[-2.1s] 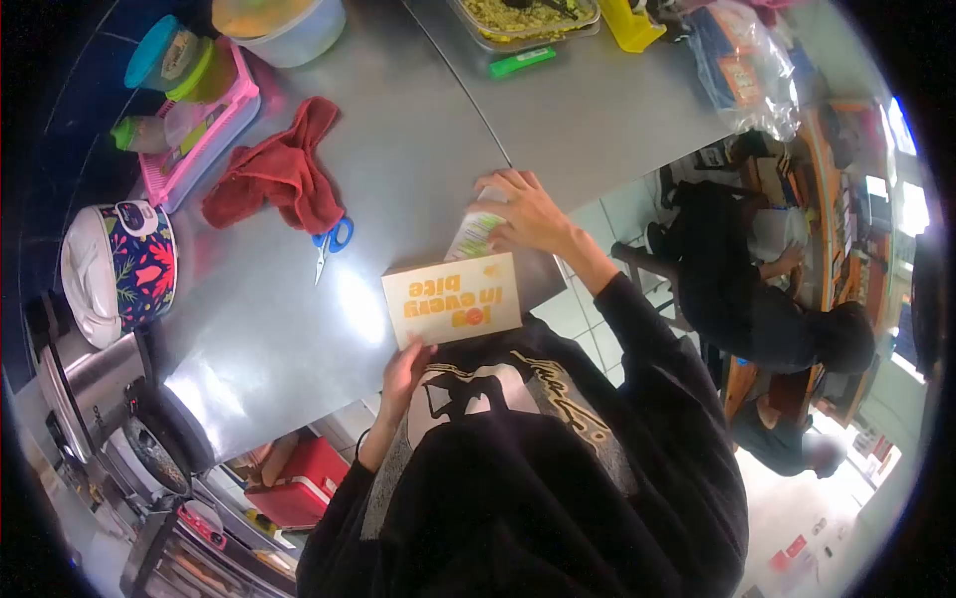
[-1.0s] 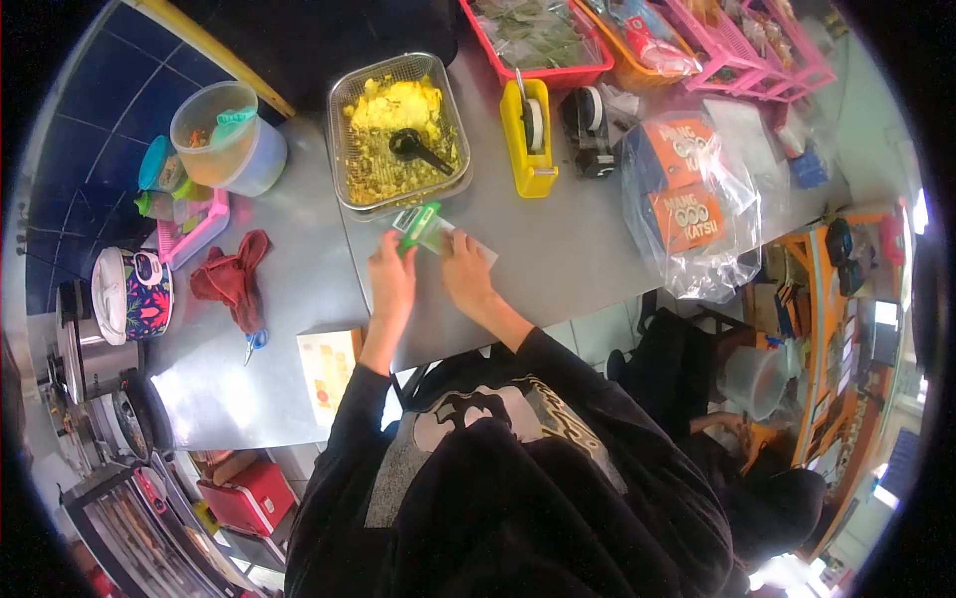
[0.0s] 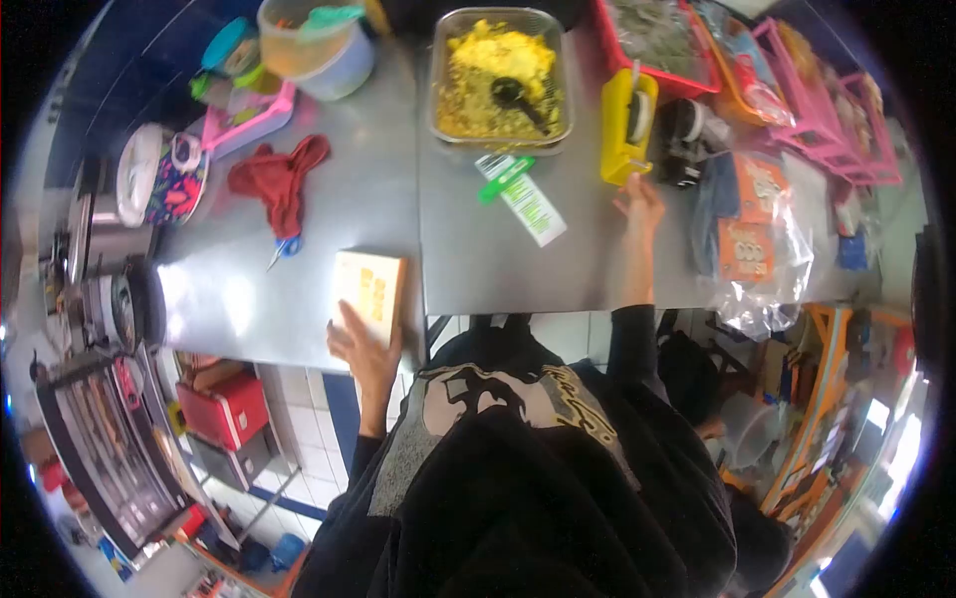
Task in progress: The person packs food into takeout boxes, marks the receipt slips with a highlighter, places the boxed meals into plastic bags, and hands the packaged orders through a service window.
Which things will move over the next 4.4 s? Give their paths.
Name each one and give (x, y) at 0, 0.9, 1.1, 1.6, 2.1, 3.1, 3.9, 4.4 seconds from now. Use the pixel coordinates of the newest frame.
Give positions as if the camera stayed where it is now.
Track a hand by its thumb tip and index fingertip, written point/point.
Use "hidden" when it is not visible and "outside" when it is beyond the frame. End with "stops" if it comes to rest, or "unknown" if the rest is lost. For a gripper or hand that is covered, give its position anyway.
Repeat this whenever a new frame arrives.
white and yellow takeout box: (369, 299) (345, 294) (343, 297) (337, 297) (364, 291) (481, 246) (471, 248) (467, 251)
highlighted receipt slip: (524, 200) (524, 200) (524, 200) (524, 200) (517, 192) (488, 249) stops
left hand: (394, 330)/(341, 305) (350, 332)/(314, 292) (352, 333)/(315, 294) (342, 333)/(313, 291) (375, 343)/(331, 288) (488, 273)/(484, 244) (488, 278)/(455, 234) (486, 279)/(480, 244)
right hand: (633, 173)/(624, 180) (354, 305)/(370, 307) (347, 308)/(368, 307) (350, 308)/(349, 287) (492, 203)/(502, 193) (601, 202)/(615, 187) (588, 202)/(584, 206) (598, 163)/(625, 156)

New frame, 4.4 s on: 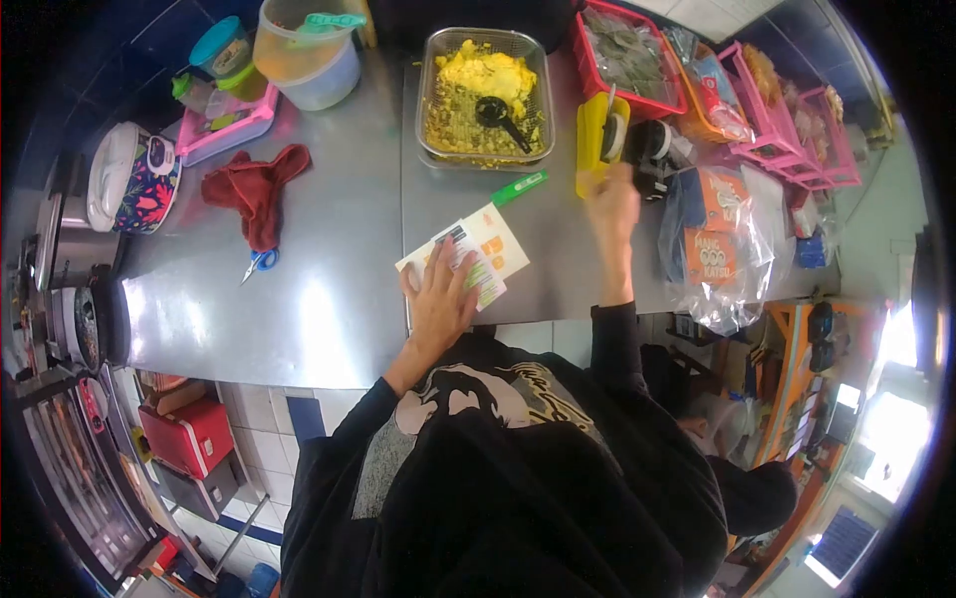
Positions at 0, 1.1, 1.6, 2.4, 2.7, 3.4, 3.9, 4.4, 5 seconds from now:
white and yellow takeout box: (465, 260) (489, 271) (501, 274) (847, 304) (793, 283) (806, 273) (830, 275) (758, 246) (716, 233)
highlighted receipt slip: (472, 266) (486, 279) (483, 257) (783, 260) (792, 264) (809, 271) (837, 274) (763, 249) (728, 235)
clear plastic carrier bag: (717, 247) (717, 247) (717, 247) (722, 255) (728, 254) (742, 243) (772, 243) (759, 266) (749, 229)
orange Mang Katsu box: (723, 199) (723, 199) (723, 199) (723, 199) (723, 199) (723, 199) (769, 223) (764, 276) (744, 267)
left hand: (475, 289)/(470, 255) (488, 289)/(458, 242) (451, 281)/(429, 247) (697, 329)/(711, 319) (733, 331)/(745, 322) (796, 327)/(799, 307) (825, 226)/(825, 227) (811, 183)/(820, 184) (736, 118)/(744, 114)
right hand: (578, 179)/(603, 173) (467, 260)/(480, 215) (501, 291)/(447, 245) (756, 294)/(796, 239) (738, 283)/(745, 252) (788, 217)/(803, 192) (855, 228)/(872, 207) (846, 367)/(854, 365) (749, 131)/(748, 121)

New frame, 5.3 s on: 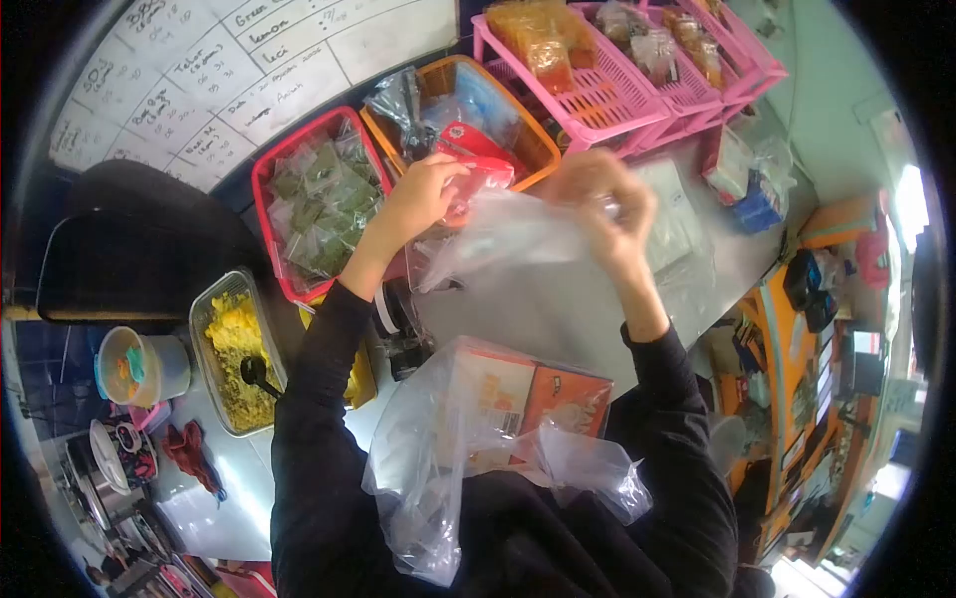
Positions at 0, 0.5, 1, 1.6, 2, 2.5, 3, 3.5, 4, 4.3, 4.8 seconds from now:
clear plastic carrier bag: (485, 434) (485, 434) (485, 434) (485, 434) (485, 434) (485, 434) (485, 434) (485, 434) (485, 434) (485, 434) (443, 448)
clear disposable plastic gloves: (515, 232) (492, 226) (540, 231) (536, 237) (514, 238) (563, 241) (510, 235) (593, 250) (549, 500) outside outside
left hand: (455, 189)/(466, 172) (440, 188)/(464, 168) (449, 186)/(456, 172) (474, 206)/(466, 187) (473, 209)/(465, 200) (464, 215)/(466, 188) (477, 211)/(470, 188) (461, 204)/(450, 160) (554, 557)/(539, 507) (399, 530)/(351, 483) (352, 537)/(358, 511)
right hand: (563, 209)/(560, 190) (489, 204)/(488, 202) (600, 187)/(596, 189) (530, 200)/(532, 172) (492, 204)/(487, 190) (637, 198)/(629, 194) (488, 206)/(490, 194) (647, 204)/(655, 235) (573, 461)/(608, 424) outside outside

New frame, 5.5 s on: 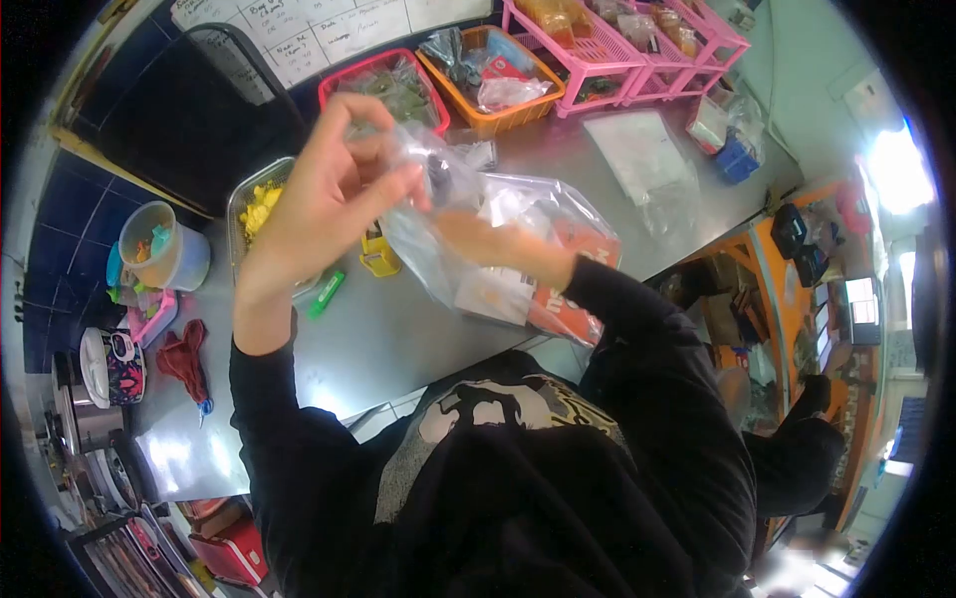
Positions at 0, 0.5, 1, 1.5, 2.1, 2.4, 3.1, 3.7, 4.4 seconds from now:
white and yellow takeout box: (496, 284) (516, 251) (572, 234) (554, 213) (561, 209) (563, 213) (520, 209) (594, 230) (594, 222)
clear plastic carrier bag: (500, 254) (555, 258) (572, 243) (543, 232) (558, 247) (562, 250) (546, 255) (572, 263) (569, 263)
orange Mang Katsu box: (574, 292) (576, 282) (576, 293) (569, 276) (577, 279) (583, 281) (598, 255) (525, 265) (572, 271)
left hand: (412, 170)/(398, 133) (509, 82)/(483, 34) (572, 248)/(560, 90) (604, 271)/(549, 205) (627, 234)/(591, 195) (610, 223)/(598, 201) (609, 226)/(611, 205) (578, 225)/(582, 206) (585, 234)/(594, 219)
right hand: (424, 264)/(425, 245) (732, 358)/(734, 326) (670, 187)/(666, 145) (428, 252)/(430, 228) (471, 303)/(452, 279) (504, 325)/(518, 309) (645, 296)/(705, 304) (510, 118)/(502, 116) (468, 148)/(465, 145)

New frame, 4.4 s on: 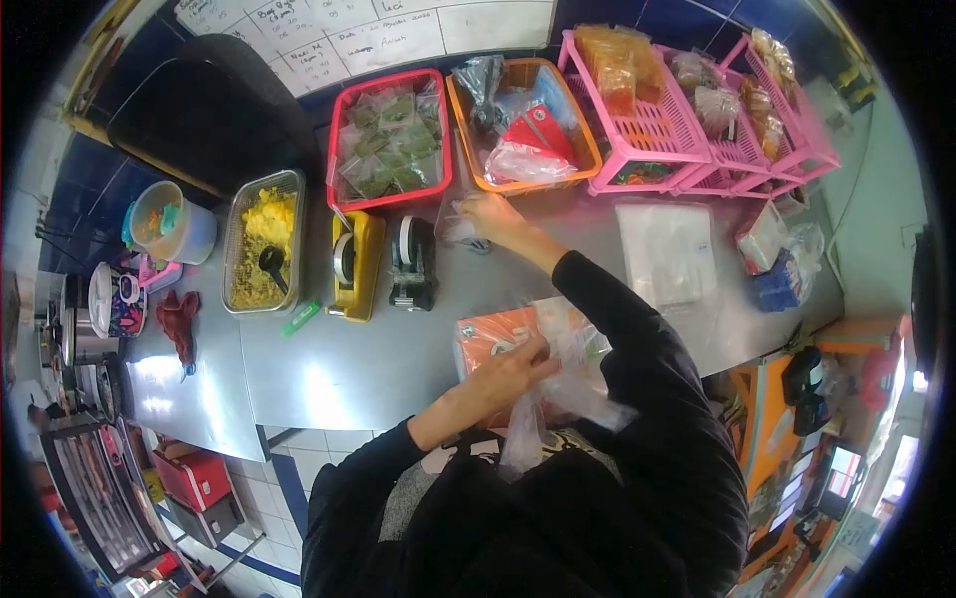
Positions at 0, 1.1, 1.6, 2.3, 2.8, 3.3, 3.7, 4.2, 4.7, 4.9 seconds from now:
white and yellow takeout box: (571, 341) (571, 341) (571, 341) (571, 341) (571, 341) (599, 366) (735, 383) (825, 435) (896, 410) hidden
highlighted receipt slip: hidden hidden hidden hidden hidden (607, 368) (745, 393) (835, 450) hidden hidden
clear plastic carrier bag: (535, 366) (547, 383) (570, 365) (565, 368) (570, 377) (619, 414) (761, 426) (858, 449) hidden hidden
orange Mang Katsu box: (493, 351) (493, 351) (493, 351) (493, 351) (493, 351) (539, 402) (694, 407) (858, 415) hidden hidden
thin white cable tie: hidden (569, 350) (552, 372) (544, 372) (562, 366) (618, 366) hidden hidden hidden hidden
left hand: (534, 376)/(550, 364) (539, 375)/(550, 365) (530, 357)/(540, 339) (528, 359)/(537, 331) (530, 361)/(540, 345) (556, 365)/(562, 360) (737, 368)/(740, 365) (885, 428)/(889, 420) unknown
right hand: (464, 216)/(463, 211) (581, 341)/(585, 339) (560, 379)/(563, 377) (550, 382)/(553, 374) (571, 365)/(578, 363) (639, 364)/(630, 362) (721, 392)/(700, 373) (793, 452)/(797, 428) (884, 418)/(887, 411) unknown

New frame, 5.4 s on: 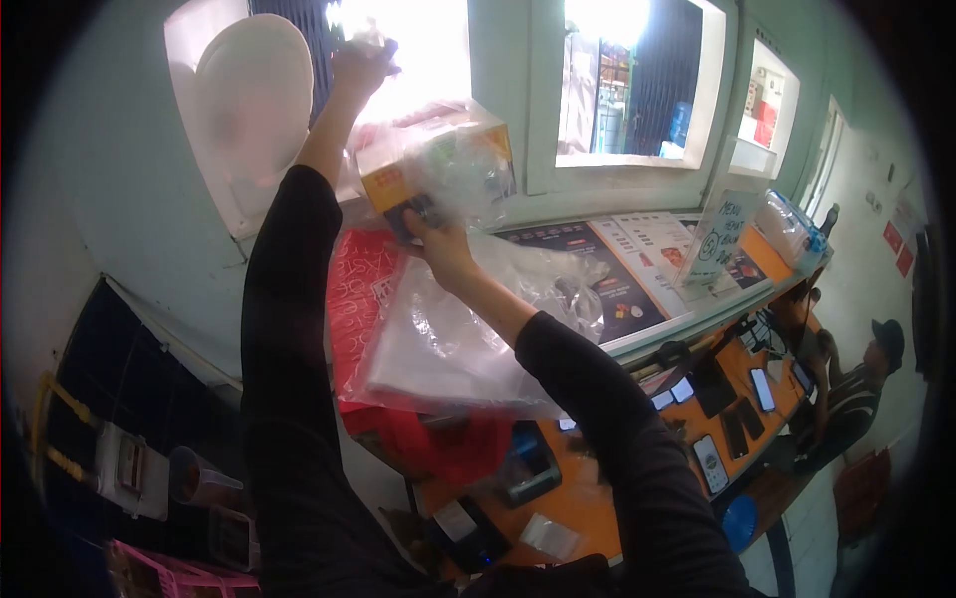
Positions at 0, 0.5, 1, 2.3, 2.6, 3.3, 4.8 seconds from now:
white and yellow takeout box: (436, 176) (441, 172) (430, 171) (421, 152) (427, 159) (427, 159) hidden
clear plastic carrier bag: (430, 161) (438, 165) (432, 163) (420, 140) (426, 145) (426, 145) hidden
left hand: (401, 47)/(390, 50) (420, 121)/(409, 105) (391, 102)/(378, 105) (375, 92)/(360, 92) (344, 164)/(344, 147) (413, 404)/(408, 388) (405, 400)/(401, 387)
right hand: (406, 212)/(407, 197) (381, 191)/(385, 191) (382, 199)/(391, 198) (395, 167)/(397, 170) (551, 342)/(540, 312) (610, 412)/(604, 407) (608, 415)/(599, 412)

